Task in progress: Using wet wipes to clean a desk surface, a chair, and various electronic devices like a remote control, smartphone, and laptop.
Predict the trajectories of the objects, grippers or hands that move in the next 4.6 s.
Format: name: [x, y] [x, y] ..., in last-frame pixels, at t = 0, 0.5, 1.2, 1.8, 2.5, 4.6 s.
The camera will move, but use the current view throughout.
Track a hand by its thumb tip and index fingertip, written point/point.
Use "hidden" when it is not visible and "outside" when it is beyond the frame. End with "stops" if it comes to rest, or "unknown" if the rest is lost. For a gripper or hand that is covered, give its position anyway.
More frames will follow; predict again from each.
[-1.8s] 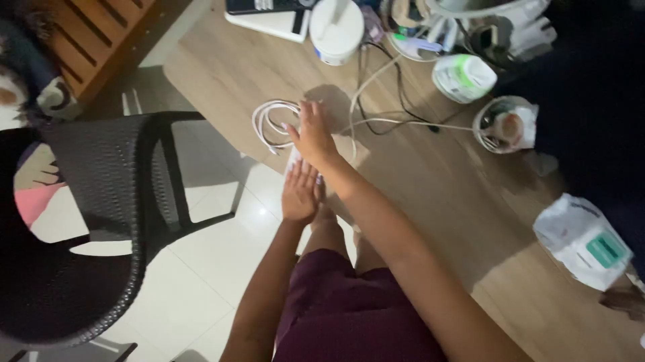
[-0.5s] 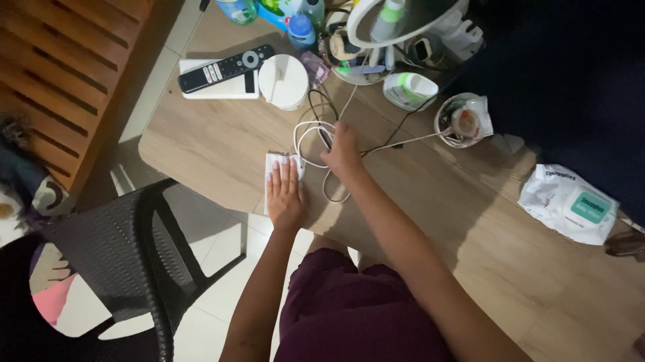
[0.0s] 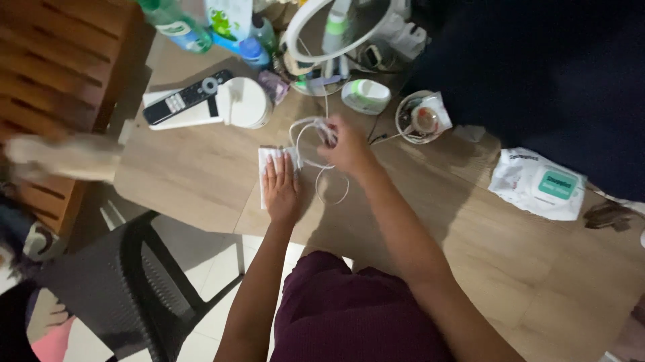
white wet wipe: [277, 169] [300, 143] [330, 132] [295, 158] [305, 185] [374, 195]
coiled white charging cable: [313, 143] [387, 57] [375, 70] [385, 84] stops
left hand: [296, 176]/[288, 156] [319, 152]/[310, 131] [352, 138]/[350, 115] [309, 165]/[303, 144] [318, 190]/[312, 171] [382, 212]/[379, 192]
right hand: [319, 150]/[327, 128] [402, 65]/[410, 40] [391, 76]/[404, 55] [418, 165]/[416, 155] [387, 166]/[382, 162] [423, 206]/[421, 199]

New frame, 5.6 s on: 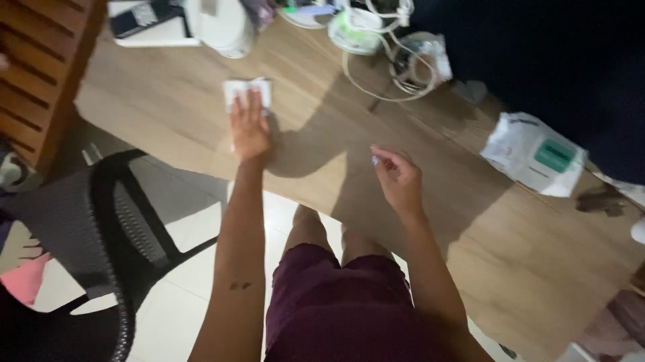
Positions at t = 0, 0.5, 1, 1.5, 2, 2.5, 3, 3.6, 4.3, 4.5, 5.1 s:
white wet wipe: [247, 103] [239, 138] [190, 130] [264, 146] [290, 155] [306, 145] [319, 133] [290, 145] [281, 177] [272, 171] [118, 56]
left hand: [264, 116]/[260, 91] [235, 150]/[242, 132] [187, 146]/[188, 136] [240, 135]/[261, 129] [267, 151]/[274, 144] [266, 163]/[269, 150] [266, 181]/[268, 167] [250, 180]/[250, 169] [225, 197]/[225, 186] [210, 205]/[209, 194] [97, 208]/[98, 196]
right hand: [375, 161]/[373, 150] [294, 154]/[289, 144] [283, 165]/[279, 155] [283, 158]/[285, 146] [317, 143]/[308, 143] [301, 179]/[303, 148] [314, 146]/[313, 124] [294, 165]/[277, 149] [284, 194]/[268, 184] [272, 183]/[257, 173] [143, 71]/[103, 52]

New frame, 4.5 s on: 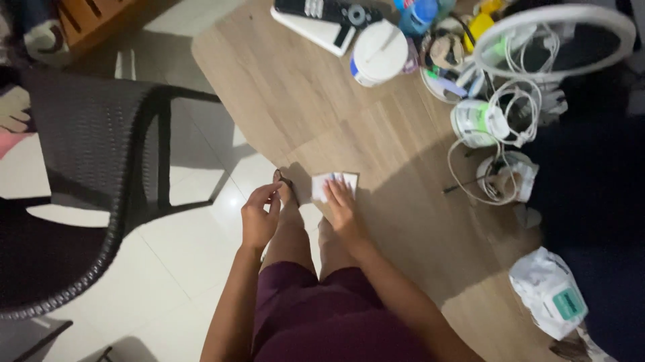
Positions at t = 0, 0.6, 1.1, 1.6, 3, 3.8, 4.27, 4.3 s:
white wet wipe: [334, 187] [257, 13] [298, 131] [294, 129] [378, 110] stops
small purple packet: [411, 57] [411, 57] [411, 57] [411, 57] [414, 56] [450, 84] [455, 79] [455, 79]
left hand: [274, 194]/[279, 184] [169, 141]/[175, 130] [197, 128]/[204, 118] [300, 98]/[297, 81] [376, 92]/[362, 43] [381, 89]/[362, 43] [397, 76]/[382, 11] [397, 76]/[382, 12]
right hand: [328, 198]/[321, 183] [267, 36]/[249, 4] [296, 141]/[292, 128] [285, 128]/[287, 115] [411, 66]/[416, 67] [447, 91]/[440, 92] [429, 101]/[435, 99] [425, 105]/[432, 102]

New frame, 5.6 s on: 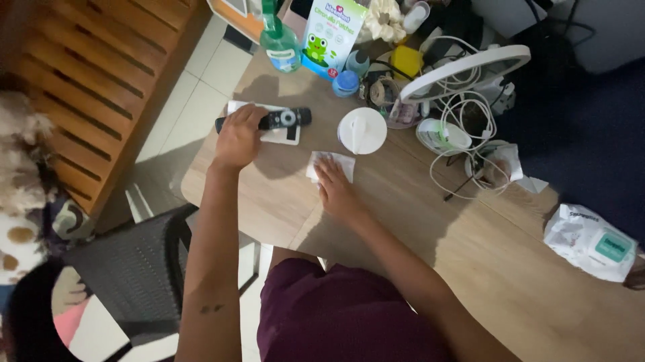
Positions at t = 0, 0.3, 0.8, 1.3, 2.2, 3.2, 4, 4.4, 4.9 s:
white wet wipe: [331, 167] [329, 163] [292, 106] [241, 123] [302, 105] [241, 131] [249, 174] [271, 230] [271, 219]
black remote with white flat device: [264, 121] [261, 118] [215, 98] [169, 74] [216, 105] [208, 81] [230, 119] [246, 144] [240, 139]
left hand: [265, 135]/[266, 110] [264, 138]/[273, 103] [228, 122]/[211, 83] [185, 98]/[152, 60] [228, 125]/[211, 84] [204, 104]/[217, 62] [218, 135]/[240, 96] [232, 155]/[256, 118] [226, 151]/[247, 113]
right hand: [321, 185]/[316, 166] [306, 181]/[319, 160] [264, 115]/[285, 96] [232, 138]/[238, 117] [286, 119]/[305, 100] [223, 128]/[249, 119] [232, 163]/[256, 166] [266, 237]/[277, 225] [260, 221]/[274, 211]

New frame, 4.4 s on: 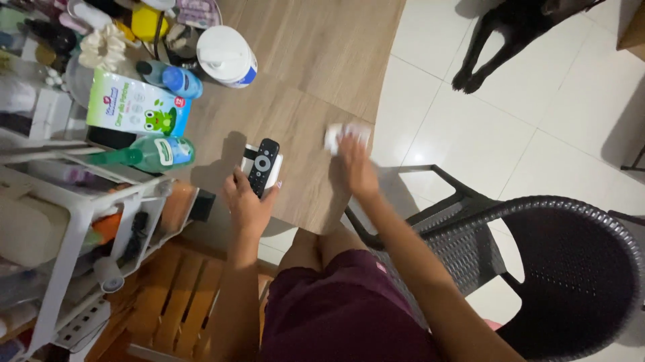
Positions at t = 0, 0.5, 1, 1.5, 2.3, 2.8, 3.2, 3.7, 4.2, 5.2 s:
white wet wipe: [347, 138] [341, 144] [239, 155] [224, 125] stops
black remote with white flat device: [259, 173] [249, 180] [193, 208] [125, 218] [86, 190] [41, 176] outside [37, 143] [76, 143] [65, 144]
green spray bottle: [151, 154] [151, 154] [151, 154] [150, 154] [172, 120] stops
green and blue citronella patch pouch: [139, 106] [139, 106] [139, 106] [139, 106] [139, 106] [134, 105] [125, 109] [200, 183] [206, 179] [197, 185]
left hand: [274, 186]/[235, 168] [269, 191]/[229, 175] [231, 214]/[191, 200] [180, 221]/[141, 210] [159, 198]/[124, 173] [131, 193]/[104, 165] [106, 183]/[79, 157] [118, 171]/[92, 131] [132, 164]/[122, 122] [118, 151]/[129, 128]
right hand: [359, 145]/[342, 134] [349, 156]/[335, 143] [243, 179]/[232, 157] [182, 173]/[159, 132] [201, 145]/[221, 137] [154, 161]/[139, 140] [134, 161]/[113, 142] [216, 184]/[204, 177] [221, 180]/[211, 171] [212, 183]/[203, 174]

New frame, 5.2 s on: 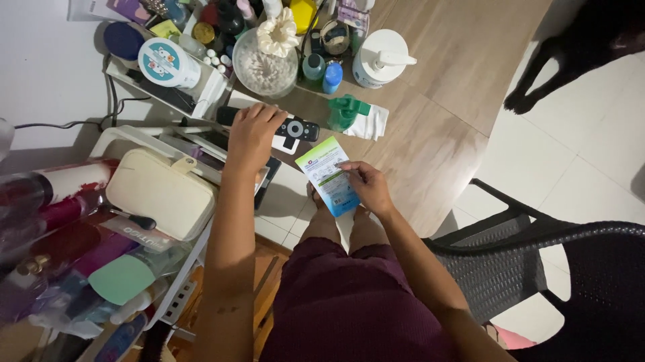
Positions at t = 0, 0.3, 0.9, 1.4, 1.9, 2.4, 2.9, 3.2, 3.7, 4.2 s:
white wet wipe: [369, 122] [369, 122] [369, 122] [369, 122] [369, 122] [369, 122] [369, 122] [367, 116] [331, 111] [332, 124]
green spray bottle: [346, 113] [346, 113] [346, 113] [346, 113] [346, 113] [346, 113] [346, 113] [333, 107] [272, 102] [296, 92]
green and blue citronella patch pouch: [331, 176] [332, 176] [310, 164] [249, 114] [245, 84] [267, 65] [269, 58] stops
cream scrunchie: [277, 34] [277, 34] [277, 34] [277, 34] [280, 32] [260, 48] stops
left hand: [266, 136]/[284, 115] [260, 132]/[276, 115] [258, 127]/[257, 111] [238, 138]/[231, 126] [227, 104]/[218, 91] [241, 86]/[230, 67] [343, 135]/[331, 85] [359, 114]/[338, 113] [284, 110]/[259, 89] [309, 99]/[289, 74]
right hand: [348, 175]/[340, 167] [351, 176]/[343, 168] [330, 165]/[324, 152] [283, 111]/[277, 89] [290, 73]/[278, 54] [276, 96]/[261, 73] [351, 162]/[351, 154] [354, 138]/[357, 117] [322, 129]/[315, 109] [322, 147]/[310, 133]

